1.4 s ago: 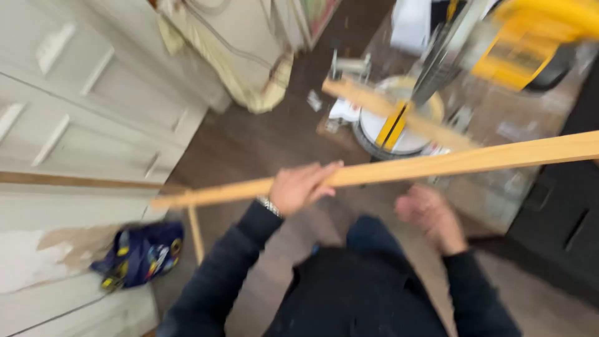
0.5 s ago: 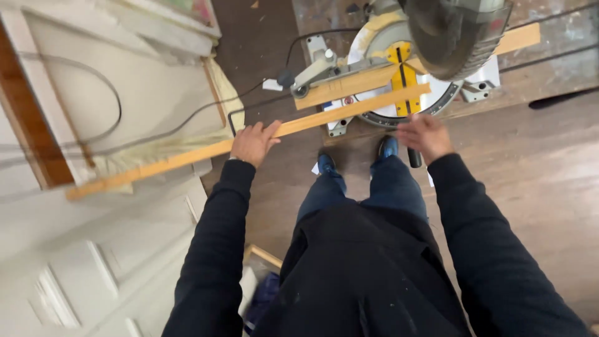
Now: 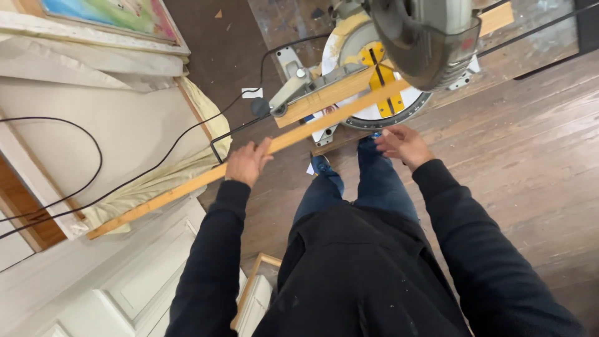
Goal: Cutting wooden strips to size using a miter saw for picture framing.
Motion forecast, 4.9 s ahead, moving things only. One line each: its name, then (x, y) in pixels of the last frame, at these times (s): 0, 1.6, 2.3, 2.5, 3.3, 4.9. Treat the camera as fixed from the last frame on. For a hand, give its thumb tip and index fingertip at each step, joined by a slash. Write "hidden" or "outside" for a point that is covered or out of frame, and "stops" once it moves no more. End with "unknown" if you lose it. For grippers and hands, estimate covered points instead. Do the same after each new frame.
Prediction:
long light wooden strip: (262, 152) hidden (494, 79) (525, 52) outside outside
left hand: (272, 156)/(269, 137) (413, 236)/(423, 205) (409, 119)/(417, 115) (435, 93)/(441, 91) (441, 51)/(450, 56) (442, 53)/(447, 53)

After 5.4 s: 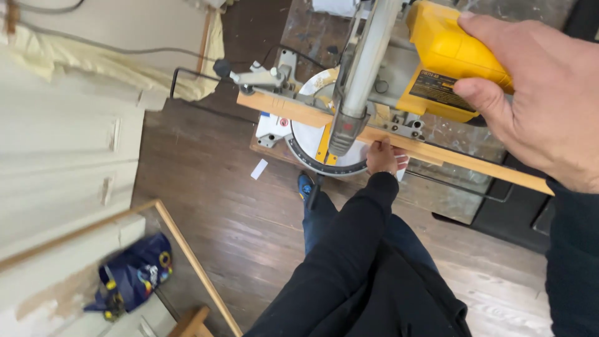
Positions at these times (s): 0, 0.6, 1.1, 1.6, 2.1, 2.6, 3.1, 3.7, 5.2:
long light wooden strip: (477, 166) (489, 170) (500, 174) (507, 176) (506, 173) (506, 173) (526, 177) (553, 183) (546, 182)
yellow miter saw head: (440, 66) (399, 105) (396, 101) (399, 99) (402, 101) (401, 101) (403, 103) (402, 117) (439, 68)
left hand: (386, 140)/(393, 143) (386, 130)/(372, 131) (420, 131)/(369, 135) (425, 128)/(368, 134) (410, 127)/(389, 132) (389, 128)/(381, 128) (396, 126)/(382, 132) (385, 127)/(378, 134) (383, 131)/(381, 143)
right hand: (451, 93)/(467, 17) (430, 194)/(412, 137) (422, 194)/(408, 139) (423, 189)/(410, 135) (429, 190)/(414, 135) (428, 190)/(415, 134) (429, 190)/(416, 134) (410, 210)/(398, 161) (477, 196)/(489, 188)

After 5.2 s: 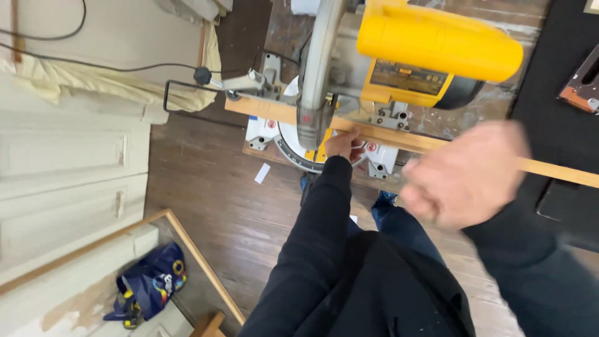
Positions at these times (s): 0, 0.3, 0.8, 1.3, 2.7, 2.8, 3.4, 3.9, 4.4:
long light wooden strip: (519, 164) (470, 149) (471, 143) (478, 148) (449, 131) (449, 137) (464, 148) (486, 162) (493, 161)
yellow miter saw head: (398, 61) (398, 61) (398, 61) (373, 92) (364, 117) (366, 112) (356, 87) (356, 101) (359, 103)
left hand: (357, 126)/(358, 138) (356, 128)/(356, 141) (434, 178)/(400, 185) (385, 130)/(390, 89) (374, 181)/(362, 161) (380, 184)/(368, 169) (375, 197)/(369, 159) (362, 173)/(362, 157) (366, 171)/(360, 162)
right hand: (407, 179)/(416, 170) (372, 143)/(380, 122) (370, 134)/(378, 117) (371, 129)/(381, 114) (374, 101)/(386, 96) (376, 106)/(387, 97) (375, 111)/(394, 92) (395, 72)/(396, 49) (396, 77)/(395, 54)

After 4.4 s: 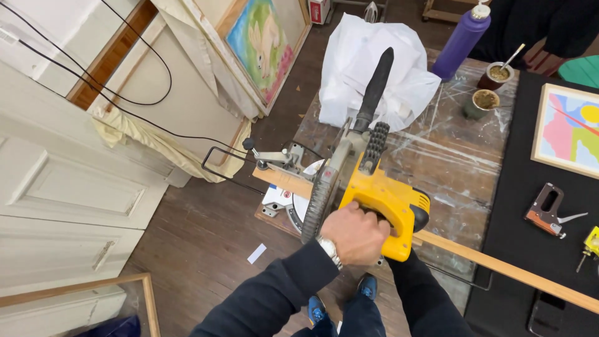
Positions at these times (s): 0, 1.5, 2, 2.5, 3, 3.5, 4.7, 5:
long light wooden strip: (487, 261) (490, 260) (485, 260) (479, 259) (489, 259) (521, 267) (530, 269) (504, 266)
yellow miter saw head: (370, 197) (359, 222) (364, 221) (361, 219) (369, 191) (381, 164) (374, 160) (374, 160)
left hand: (378, 240)/(373, 233) (358, 267)/(352, 266) (362, 266)/(359, 259) (359, 265)/(355, 259) (386, 215)/(385, 205) (407, 177)/(417, 150) (366, 236)/(367, 212) (366, 239)/(367, 215)
right hand: (402, 178)/(402, 163) (422, 215)/(416, 197) (415, 216)/(406, 198) (391, 195)/(382, 179) (398, 204)/(388, 187) (376, 204)/(384, 183) (371, 219)/(378, 204) (436, 248)/(448, 232)

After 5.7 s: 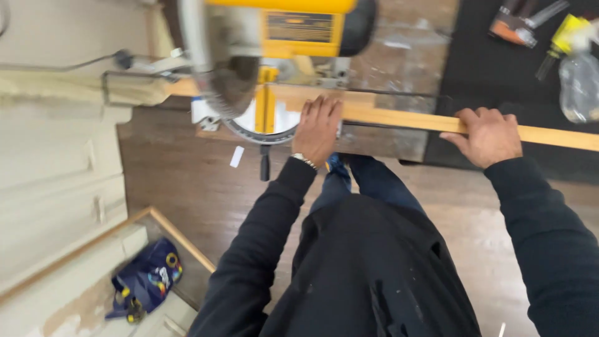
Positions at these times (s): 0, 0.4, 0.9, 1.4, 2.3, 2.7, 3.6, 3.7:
long light wooden strip: (449, 124) (494, 198) (572, 259) outside outside outside outside outside
left hand: (332, 126)/(335, 100) (364, 154)/(363, 151) (444, 165)/(441, 156) outside outside outside outside outside
right hand: (443, 137)/(462, 119) (482, 203)/(498, 197) (574, 268)/(587, 266) outside outside outside outside outside

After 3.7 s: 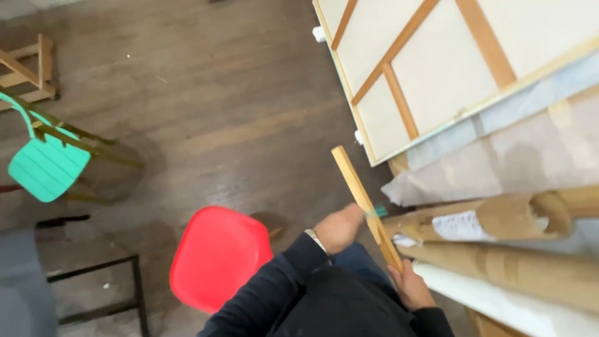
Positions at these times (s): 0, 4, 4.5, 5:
long light wooden strip: (379, 232) outside outside (442, 5)
left hand: (359, 223)/(361, 217) outside outside outside

